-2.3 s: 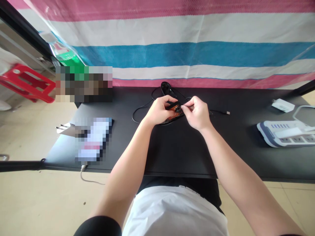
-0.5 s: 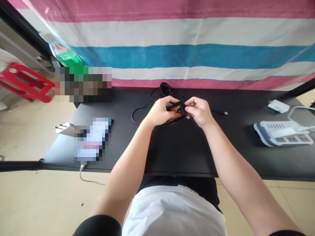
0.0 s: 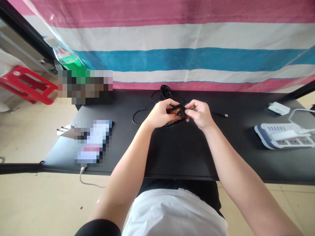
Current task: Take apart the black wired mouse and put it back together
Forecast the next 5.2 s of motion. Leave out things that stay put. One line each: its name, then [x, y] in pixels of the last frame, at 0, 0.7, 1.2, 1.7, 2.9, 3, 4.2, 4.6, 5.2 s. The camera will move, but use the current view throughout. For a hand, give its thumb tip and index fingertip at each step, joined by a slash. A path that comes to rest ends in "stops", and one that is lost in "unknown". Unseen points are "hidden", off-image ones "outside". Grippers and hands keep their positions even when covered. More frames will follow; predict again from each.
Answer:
black wired mouse base with orange circuit board: [175, 115] [177, 115] [176, 115] [176, 115] [176, 116] [176, 116] [178, 107] [185, 104] [177, 118]
left hand: [177, 118]/[179, 108] [178, 118]/[180, 108] [178, 117]/[180, 107] [177, 117]/[179, 107] [177, 118]/[179, 109] [177, 118]/[179, 109] [179, 109]/[171, 101] [174, 102]/[169, 101] unknown
right hand: [185, 112]/[186, 110] [186, 111]/[188, 111] [184, 110]/[187, 110] [183, 111]/[186, 110] [183, 114]/[185, 111] [184, 113]/[186, 110] [176, 119]/[179, 101] [180, 113]/[187, 98] [180, 127]/[173, 112]

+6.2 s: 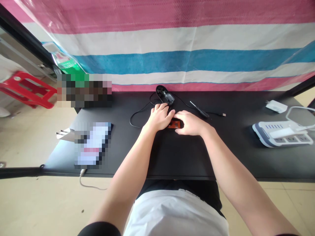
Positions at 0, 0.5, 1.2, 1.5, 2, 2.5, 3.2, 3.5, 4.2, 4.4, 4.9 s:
black wired mouse base with orange circuit board: [175, 124] [175, 124] [176, 126] [176, 126] [176, 126] [177, 125] [175, 118] [176, 118] [182, 106] [181, 106] [180, 108]
black mouse top shell: [165, 95] [160, 96] [173, 91] [183, 97] [184, 100] [185, 103] [176, 112] [177, 113] [182, 102] [182, 102] [180, 105]
left hand: [173, 110]/[171, 111] [169, 109]/[169, 103] [177, 106]/[175, 100] [183, 108]/[176, 105] [169, 108]/[168, 99] [168, 136]/[171, 120] [171, 124]/[168, 115] [172, 123]/[169, 115] [175, 106]/[169, 113] [180, 106]/[177, 106] [179, 110]/[177, 106]
right hand: [177, 130]/[172, 123] [175, 126]/[170, 119] [178, 112]/[186, 91] [176, 110]/[189, 88] [179, 109]/[187, 96] [181, 110]/[186, 99] [175, 122]/[177, 106] [175, 123]/[175, 106] [177, 109]/[186, 98] [177, 110]/[185, 98] [175, 114]/[182, 101]

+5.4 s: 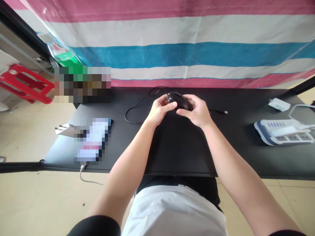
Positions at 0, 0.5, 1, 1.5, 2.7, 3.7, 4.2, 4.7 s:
black wired mouse base with orange circuit board: [179, 105] [179, 105] [179, 104] [179, 104] [176, 103] [175, 102] stops
black mouse top shell: [180, 101] [180, 101] [180, 100] [180, 100] [177, 99] [175, 97] stops
left hand: [178, 104]/[176, 99] [179, 104]/[177, 98] [179, 104]/[176, 98] [178, 102]/[175, 94] [172, 96]/[168, 94] [162, 91]/[166, 87] [156, 87]/[164, 91] [157, 89]/[161, 91]
right hand: [176, 114]/[180, 98] [177, 114]/[180, 98] [177, 112]/[180, 97] [177, 110]/[179, 96] [188, 95]/[177, 105] [185, 98]/[184, 99] [185, 101]/[183, 101] [186, 101]/[182, 101]

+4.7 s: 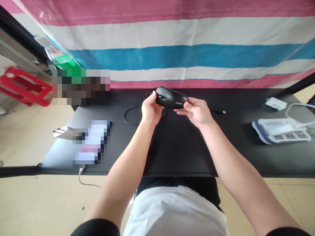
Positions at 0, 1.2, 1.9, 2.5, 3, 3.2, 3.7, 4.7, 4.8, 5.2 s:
black wired mouse base with orange circuit board: [171, 102] [177, 98] [176, 99] [173, 103] [171, 104] [171, 104] [176, 105] [180, 106] stops
black mouse top shell: [172, 98] [178, 93] [176, 94] [174, 100] [171, 100] [171, 99] [176, 102] hidden hidden hidden
left hand: [155, 90]/[159, 93] [164, 93]/[166, 91] [164, 97]/[166, 94] [158, 94]/[162, 90] [159, 90]/[159, 93] [161, 89]/[161, 97] [163, 91]/[167, 94] [173, 100]/[171, 98] [173, 100]/[171, 97] [184, 111]/[171, 94]
right hand: [183, 102]/[180, 102] [188, 93]/[187, 100] [187, 97]/[184, 100] [184, 109]/[183, 98] [182, 105]/[181, 98] [180, 103]/[180, 95] [173, 108]/[175, 101] [183, 99]/[175, 106] stops

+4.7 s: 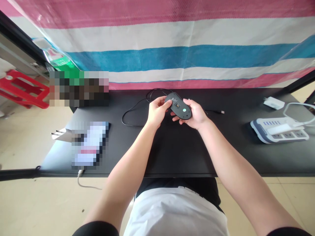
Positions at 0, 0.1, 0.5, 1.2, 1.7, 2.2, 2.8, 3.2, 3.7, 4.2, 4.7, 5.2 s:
black wired mouse base with orange circuit board: [179, 106] [178, 106] [179, 105] [180, 109] [179, 110] [177, 110] [176, 110] [171, 109] [165, 107] stops
black mouse top shell: hidden hidden hidden [182, 109] [180, 108] [177, 107] [176, 107] [172, 105] [166, 103] stops
left hand: [172, 101]/[170, 99] [172, 101]/[170, 98] [183, 112]/[170, 95] [172, 101]/[175, 98] [179, 104]/[179, 101] [179, 106]/[176, 106] [179, 106]/[175, 108] [164, 95]/[156, 98] [157, 93]/[153, 97] [158, 93]/[154, 97] [159, 95]/[155, 98] [157, 97]/[156, 99]
right hand: [182, 99]/[173, 107] [182, 98]/[175, 106] [181, 98]/[175, 105] [179, 98]/[180, 108] [181, 100]/[181, 105] [180, 100]/[180, 106] [182, 98]/[181, 107] [172, 115]/[175, 98] [189, 106]/[185, 104] [178, 110]/[175, 109] [179, 109]/[176, 111] [182, 105]/[180, 108]

